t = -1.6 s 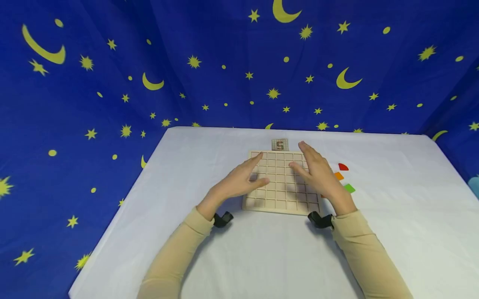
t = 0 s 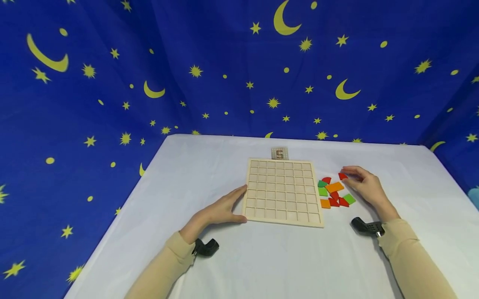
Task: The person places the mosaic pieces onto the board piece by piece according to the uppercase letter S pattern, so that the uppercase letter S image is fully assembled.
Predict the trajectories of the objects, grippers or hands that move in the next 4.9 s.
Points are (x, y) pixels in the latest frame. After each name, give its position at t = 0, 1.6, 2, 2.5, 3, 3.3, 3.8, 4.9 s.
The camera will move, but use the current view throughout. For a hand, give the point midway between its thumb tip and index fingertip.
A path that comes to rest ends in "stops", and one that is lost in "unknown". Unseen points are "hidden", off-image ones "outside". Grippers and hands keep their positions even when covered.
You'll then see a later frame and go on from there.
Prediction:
red quarter-circle mosaic piece: (343, 176) (299, 157) (291, 165) (289, 171) stops
right hand: (342, 173) (298, 154) (291, 163) (288, 169) (286, 171) (289, 164) (326, 152) (340, 184)

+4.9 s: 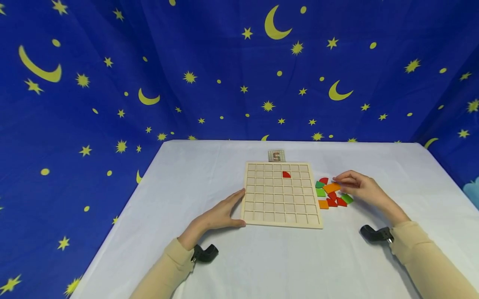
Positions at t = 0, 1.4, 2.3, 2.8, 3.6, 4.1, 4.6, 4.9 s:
orange square mosaic piece: (335, 186) (324, 159) (280, 164) (277, 173) stops
right hand: (336, 184) (324, 157) (280, 162) (275, 171) (274, 173) (278, 158) (311, 149) (332, 153)

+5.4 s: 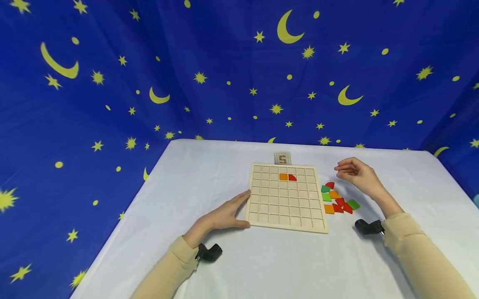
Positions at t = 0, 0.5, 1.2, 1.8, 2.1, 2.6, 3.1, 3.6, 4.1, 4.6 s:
red quarter-circle mosaic piece: (330, 185) (330, 185) (331, 184) (333, 167) (316, 161) (283, 162) (277, 166) (274, 175) stops
right hand: (336, 170) (331, 181) (331, 182) (333, 166) (316, 161) (283, 162) (277, 165) (273, 174) (273, 175) (274, 169)

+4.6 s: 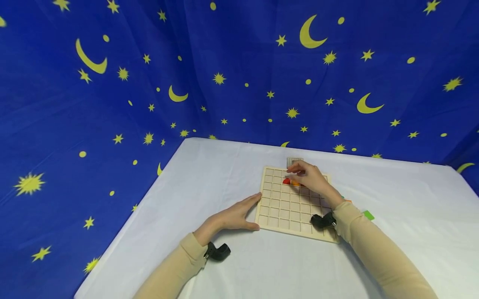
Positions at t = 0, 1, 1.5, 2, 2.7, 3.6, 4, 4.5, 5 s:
light green square mosaic piece: (368, 215) (368, 215) (368, 215) (368, 215) (368, 215) (369, 214) (373, 203) (345, 176) (295, 180)
right hand: (287, 173) (329, 154) (354, 165) (358, 175) (369, 209) (369, 214) (373, 203) (345, 176) (293, 179)

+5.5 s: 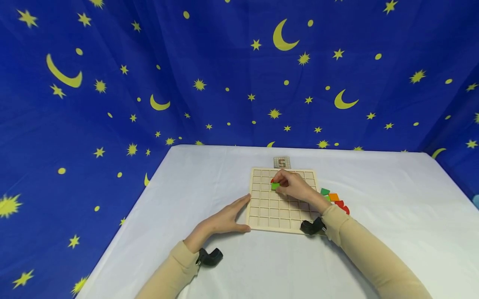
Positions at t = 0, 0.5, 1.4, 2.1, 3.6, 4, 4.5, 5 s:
right hand: (273, 186) (273, 181) (341, 164) (336, 179) (341, 200) stops

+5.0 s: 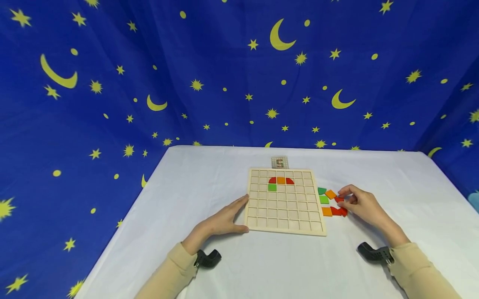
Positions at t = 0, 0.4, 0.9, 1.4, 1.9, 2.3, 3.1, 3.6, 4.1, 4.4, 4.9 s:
red quarter-circle mosaic piece: (339, 199) (342, 175) (280, 176) (275, 185) (272, 193) stops
right hand: (338, 200) (339, 176) (279, 174) (270, 184) (267, 193) (268, 193) (329, 171) (332, 188) (333, 190) (335, 188) (336, 193)

